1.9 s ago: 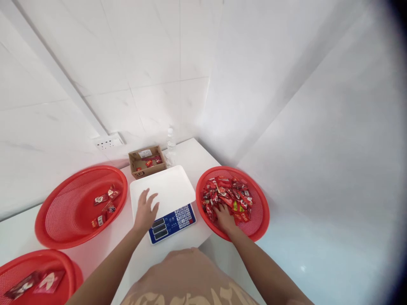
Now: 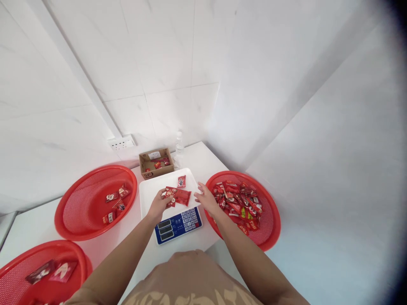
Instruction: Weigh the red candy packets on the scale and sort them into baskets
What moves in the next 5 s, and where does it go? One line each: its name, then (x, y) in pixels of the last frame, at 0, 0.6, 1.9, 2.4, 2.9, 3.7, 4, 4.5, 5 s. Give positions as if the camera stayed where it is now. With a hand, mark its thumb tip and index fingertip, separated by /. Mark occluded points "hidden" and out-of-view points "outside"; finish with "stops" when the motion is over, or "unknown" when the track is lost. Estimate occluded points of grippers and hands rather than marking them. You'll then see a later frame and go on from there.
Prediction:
small dark red candy packet: hidden hidden hidden (200, 188) (188, 186) stops
left hand: (175, 194)/(170, 190) (174, 197)/(166, 189) (171, 207)/(167, 198) (172, 210)/(173, 199) (171, 212)/(173, 205) (132, 210)/(123, 204) (125, 221)/(123, 218) (140, 217)/(140, 209) (169, 219)/(170, 210)
right hand: (194, 193)/(196, 182) (218, 209)/(222, 202) (215, 218)/(210, 210) (196, 192)/(198, 184) (224, 213)/(223, 208) (205, 223)/(209, 210) (205, 223)/(208, 209) (231, 238)/(230, 219) (234, 205)/(236, 206)

